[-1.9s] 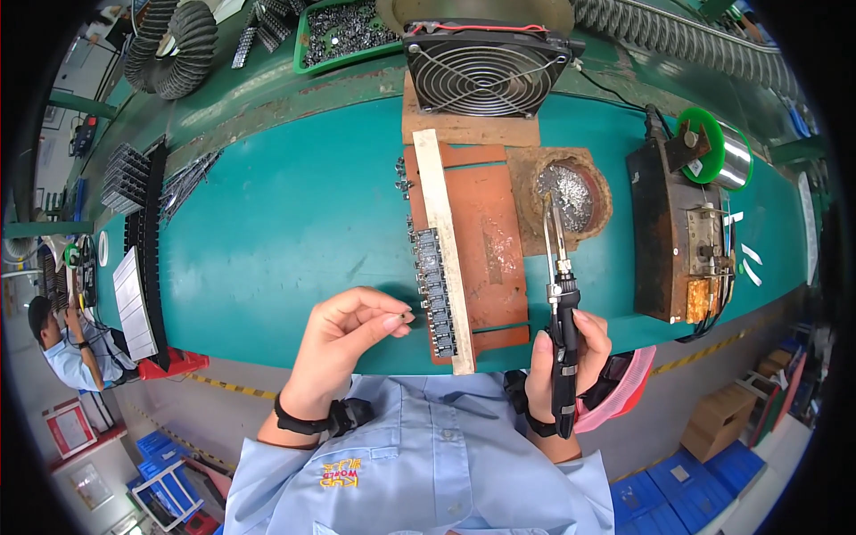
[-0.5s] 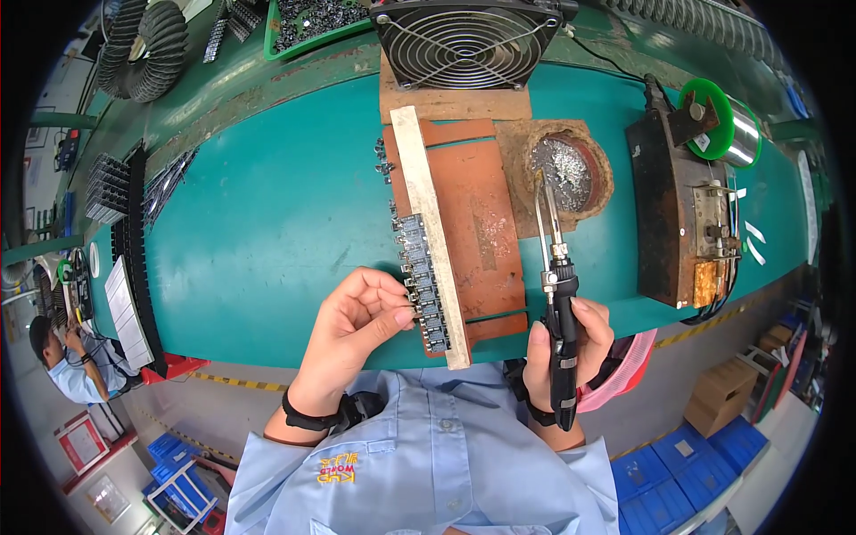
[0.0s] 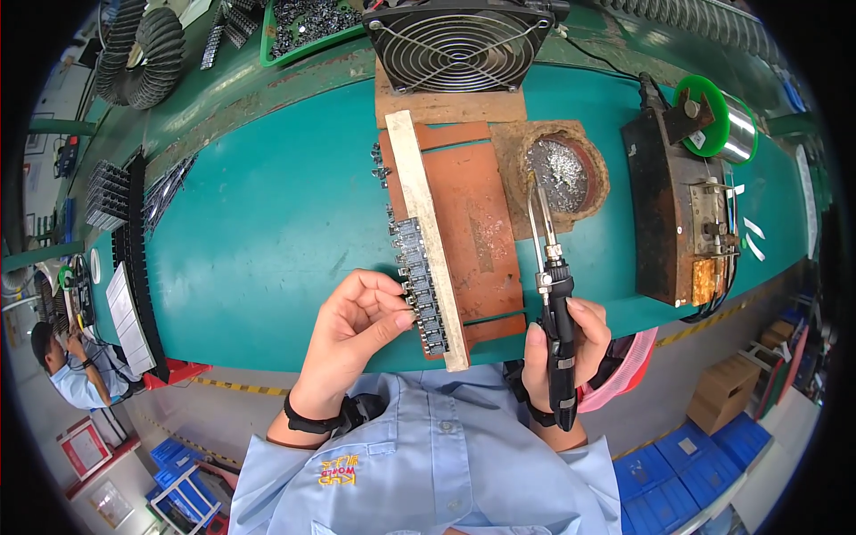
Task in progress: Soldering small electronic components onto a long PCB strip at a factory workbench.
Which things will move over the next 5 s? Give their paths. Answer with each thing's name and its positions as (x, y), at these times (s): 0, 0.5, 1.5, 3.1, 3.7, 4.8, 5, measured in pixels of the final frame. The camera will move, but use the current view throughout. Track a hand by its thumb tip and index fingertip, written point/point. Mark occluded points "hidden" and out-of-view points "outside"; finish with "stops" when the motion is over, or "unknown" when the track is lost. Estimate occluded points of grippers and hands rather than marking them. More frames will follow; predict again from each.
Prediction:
black soldering iron with solder feed tube: (556, 282) (554, 283) (530, 385) (509, 383) (582, 345) (562, 288) (556, 290)
left hand: (408, 315)/(398, 293) (406, 315)/(396, 291) (412, 313)/(416, 320) (416, 313)/(417, 321) (415, 313)/(415, 320) (350, 203)/(351, 197) (366, 179)/(363, 169)
right hand: (528, 323)/(573, 300) (526, 323)/(572, 300) (518, 429)/(558, 390) (505, 426)/(531, 391) (547, 383)/(591, 353) (543, 333)/(588, 313) (537, 336)/(582, 315)

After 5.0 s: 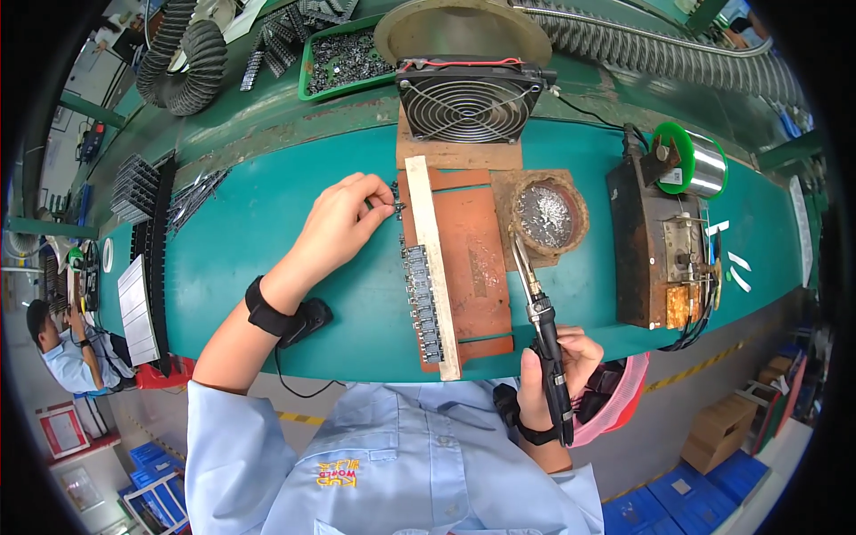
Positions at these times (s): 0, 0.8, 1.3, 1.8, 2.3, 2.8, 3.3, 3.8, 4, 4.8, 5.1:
black soldering iron with solder feed tube: (542, 314) (522, 320) (470, 333) (473, 331) (475, 329) (469, 331) (537, 303) (534, 305) (535, 305) (550, 368) (519, 400)
small black electronic component: (399, 206) (402, 356) (421, 386) (424, 384) (428, 380) (425, 373) (421, 338) stops
left hand: (386, 212)/(384, 202) (396, 357)/(407, 350) (412, 387)/(422, 379) (416, 382)/(427, 376) (417, 379)/(428, 373) (411, 369)/(416, 365) (413, 336)/(417, 341) (413, 334)/(412, 340) (412, 334)/(412, 340) (415, 336)/(420, 342) (415, 337)/(420, 343)
right hand: (524, 354)/(565, 337) (479, 384)/(510, 349) (430, 392)/(455, 367) (434, 384)/(460, 363) (436, 382)/(462, 361) (442, 378)/(465, 358) (506, 337)/(527, 322) (507, 338)/(525, 323) (507, 338)/(526, 324) (542, 411)/(569, 354) (517, 450)/(544, 387)

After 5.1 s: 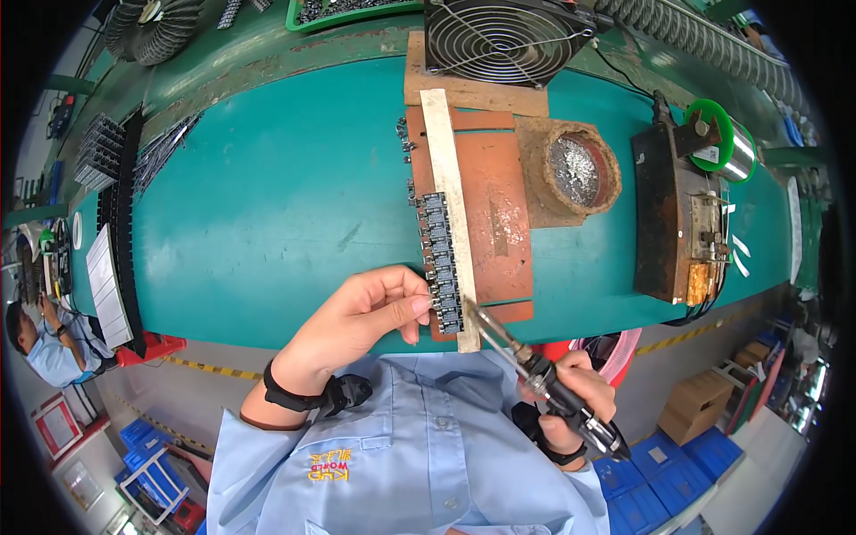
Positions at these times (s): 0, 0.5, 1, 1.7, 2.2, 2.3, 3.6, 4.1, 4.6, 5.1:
black soldering iron with solder feed tube: (542, 374) (517, 382) (514, 381) (527, 378) (511, 375) (511, 375) (515, 377) (519, 380) (543, 367) (600, 266)
right hand: (539, 429)/(569, 361) (508, 424)/(531, 376) (507, 424)/(531, 378) (515, 419)/(548, 372) (503, 418)/(528, 369) (506, 418)/(530, 370) (506, 418)/(532, 377) (509, 418)/(535, 379) (518, 414)/(550, 372) (568, 302)/(617, 272)

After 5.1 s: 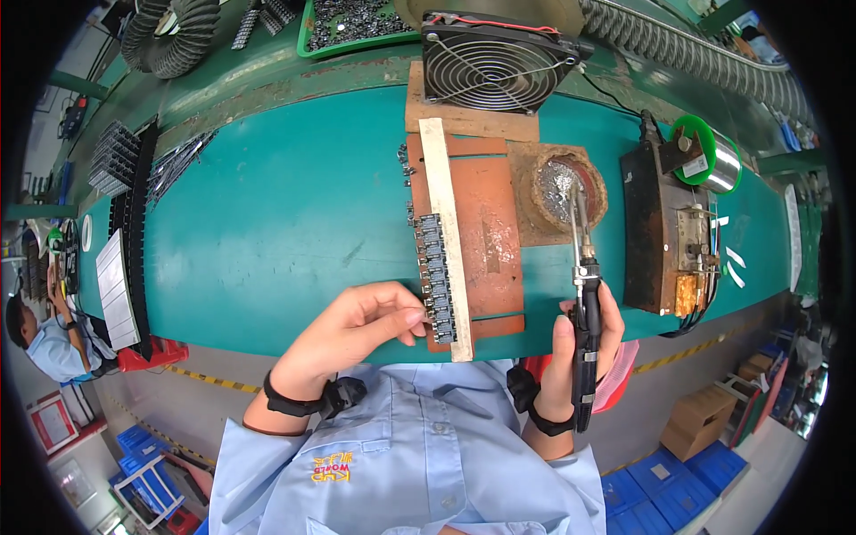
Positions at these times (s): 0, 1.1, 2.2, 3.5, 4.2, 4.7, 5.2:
black soldering iron with solder feed tube: (587, 281) (562, 277) (561, 280) hidden (526, 400) (508, 398) (507, 397)
small black electronic component: hidden (368, 226) (428, 332) (429, 329) (433, 329) stops
left hand: (417, 315)/(421, 321) (360, 233)/(358, 224) (416, 329)/(415, 312) (421, 327)/(420, 309) (424, 328)/(424, 297) stops
right hand: (557, 315)/(604, 286) (535, 313)/(574, 288) (541, 317)/(573, 287) unknown

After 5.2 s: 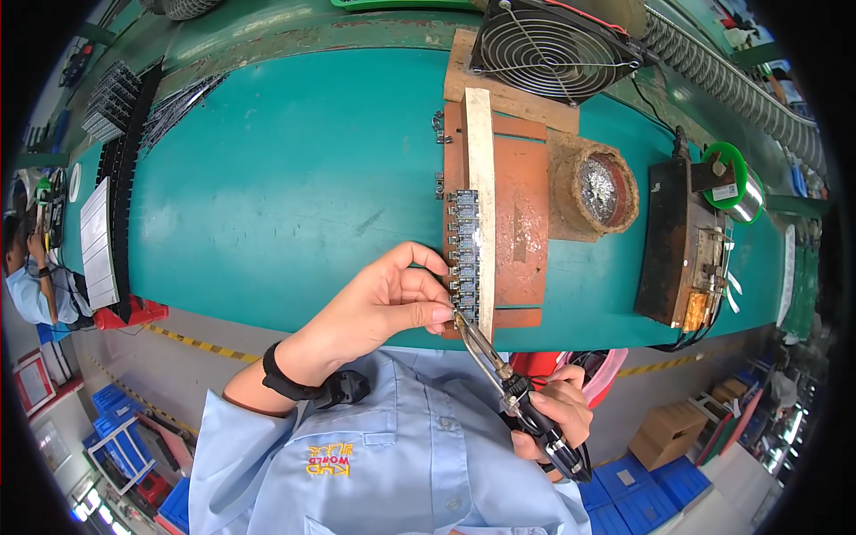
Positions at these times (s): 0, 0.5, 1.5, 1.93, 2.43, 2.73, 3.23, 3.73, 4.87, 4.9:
black soldering iron with solder feed tube: (516, 392) (517, 395) (599, 342) (528, 391) (524, 390) (522, 390) (614, 291) (526, 294) (534, 302) (534, 304)
small black electronic component: hidden hidden hidden hidden hidden hidden hidden hidden (424, 231) (421, 260)
right hand: (504, 429)/(533, 395) (512, 441)/(534, 398) (586, 377)/(620, 340) (525, 432)/(545, 391) unknown

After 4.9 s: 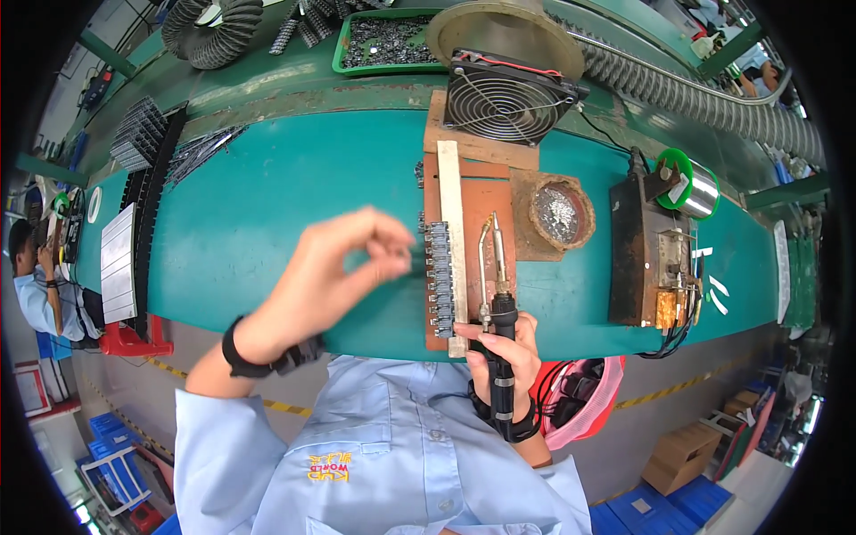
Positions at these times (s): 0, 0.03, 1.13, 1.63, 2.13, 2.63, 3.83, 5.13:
black soldering iron with solder feed tube: (503, 310) (503, 312) (524, 303) (496, 327) (490, 326) (492, 327) (522, 298) (522, 298)
small black electronic component: (405, 254) (403, 275) (418, 335) (424, 364) (424, 364) (426, 366) (428, 334) (426, 336)
left hand: (399, 255)/(400, 242) (397, 279)/(396, 266) (407, 337)/(414, 332) (416, 370)/(418, 355) (418, 366)/(420, 353) (419, 364)/(416, 354) (421, 333)/(423, 337) (420, 333)/(420, 337)
right hand: (463, 347)/(483, 338) (463, 348)/(483, 338) (490, 344)/(510, 329) (443, 375)/(477, 359) (436, 377)/(473, 359) (441, 379)/(475, 360) (486, 337)/(507, 318) (488, 342)/(512, 321)

